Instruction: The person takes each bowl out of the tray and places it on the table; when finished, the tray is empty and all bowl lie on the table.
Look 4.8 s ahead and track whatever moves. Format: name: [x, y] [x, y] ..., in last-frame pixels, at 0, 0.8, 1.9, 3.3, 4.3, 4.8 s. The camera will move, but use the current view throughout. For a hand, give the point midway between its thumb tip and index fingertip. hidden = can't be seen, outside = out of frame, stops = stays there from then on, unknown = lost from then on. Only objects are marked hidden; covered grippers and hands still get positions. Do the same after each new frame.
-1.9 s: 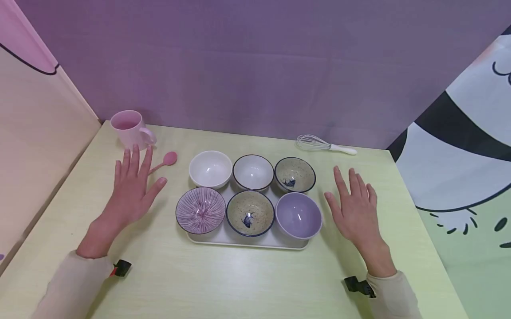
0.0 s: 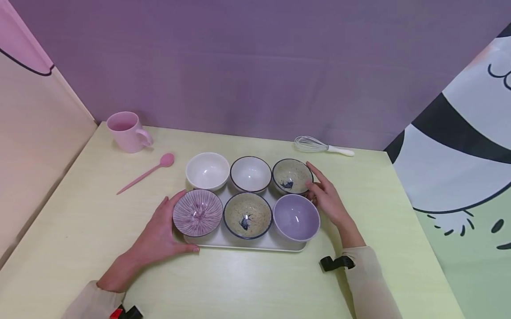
speckled beige bowl with blue rim: [292, 177] [292, 177] [318, 175] [372, 184] [389, 184] [392, 181]
right hand: [315, 171] [315, 174] [341, 174] [395, 187] [412, 189] [414, 187]

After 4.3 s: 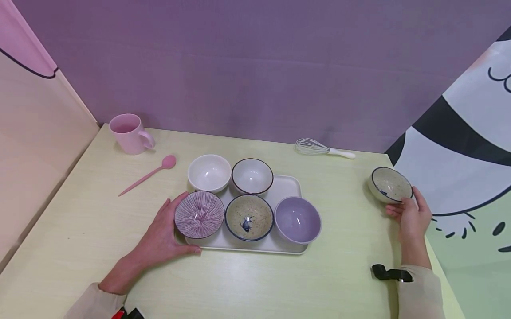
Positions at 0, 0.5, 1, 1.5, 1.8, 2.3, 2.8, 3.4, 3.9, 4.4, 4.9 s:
right hand: [413, 192] [415, 189] [416, 188] [418, 190] [417, 192] [402, 192] [379, 197] [348, 203] [327, 211] [320, 215] [321, 215]

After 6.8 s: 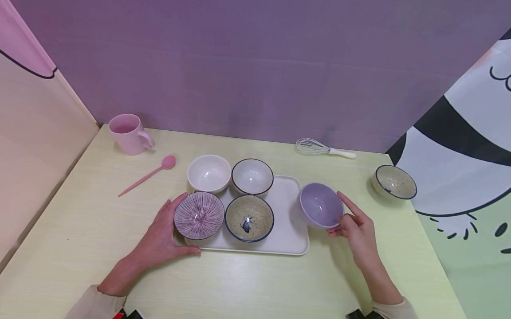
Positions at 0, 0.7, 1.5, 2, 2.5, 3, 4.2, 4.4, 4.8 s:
plain purple bowl: [321, 206] [342, 195] [354, 188] [354, 184] [357, 181] [359, 180] stops
right hand: [346, 203] [367, 197] [379, 192] [378, 187] [382, 185] [383, 184] [386, 184] [386, 186] [380, 188]

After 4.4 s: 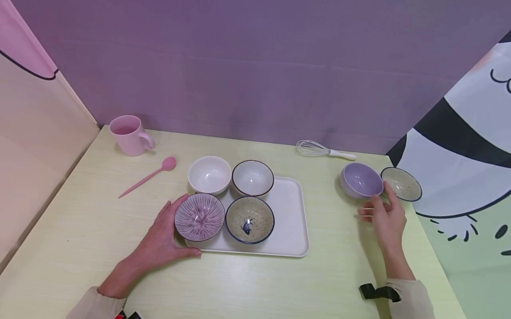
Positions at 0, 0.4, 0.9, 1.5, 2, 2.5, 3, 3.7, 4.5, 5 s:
speckled beige bowl with blue rim: [249, 221] [249, 221] [249, 221] [249, 221] [249, 221] [249, 221] [249, 221] [251, 221] [272, 222] [300, 213]
right hand: [386, 187] [380, 189] [364, 193] [331, 198] [306, 206] [283, 213] [276, 214] [278, 214] [299, 215] [327, 210]

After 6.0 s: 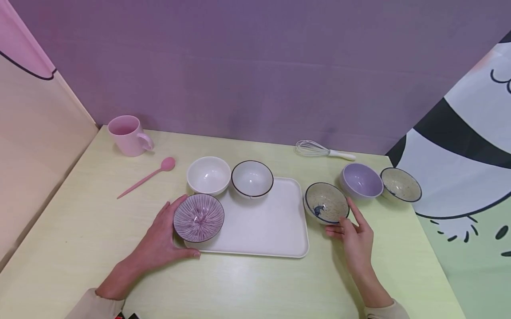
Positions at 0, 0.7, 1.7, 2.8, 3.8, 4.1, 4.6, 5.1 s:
speckled beige bowl with blue rim: [327, 204] [324, 193] [321, 180] stops
right hand: [351, 205] [348, 196] [336, 187] [339, 189] [282, 208] [263, 213] [242, 212] [231, 209]

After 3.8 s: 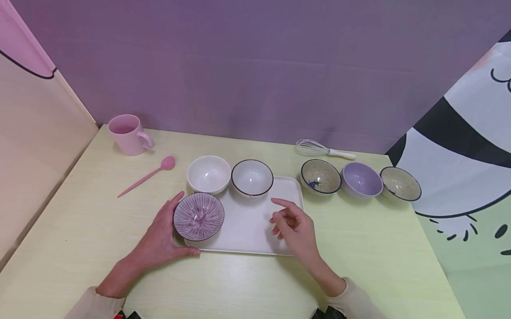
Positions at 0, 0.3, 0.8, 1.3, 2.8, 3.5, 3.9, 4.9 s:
purple striped bowl: [199, 217] [199, 217] [199, 217] [199, 217] [228, 222] [271, 227] [294, 227] [365, 228]
right hand: [282, 207] [263, 212] [242, 211] [231, 208] [258, 212] [299, 217] [322, 219] [392, 228]

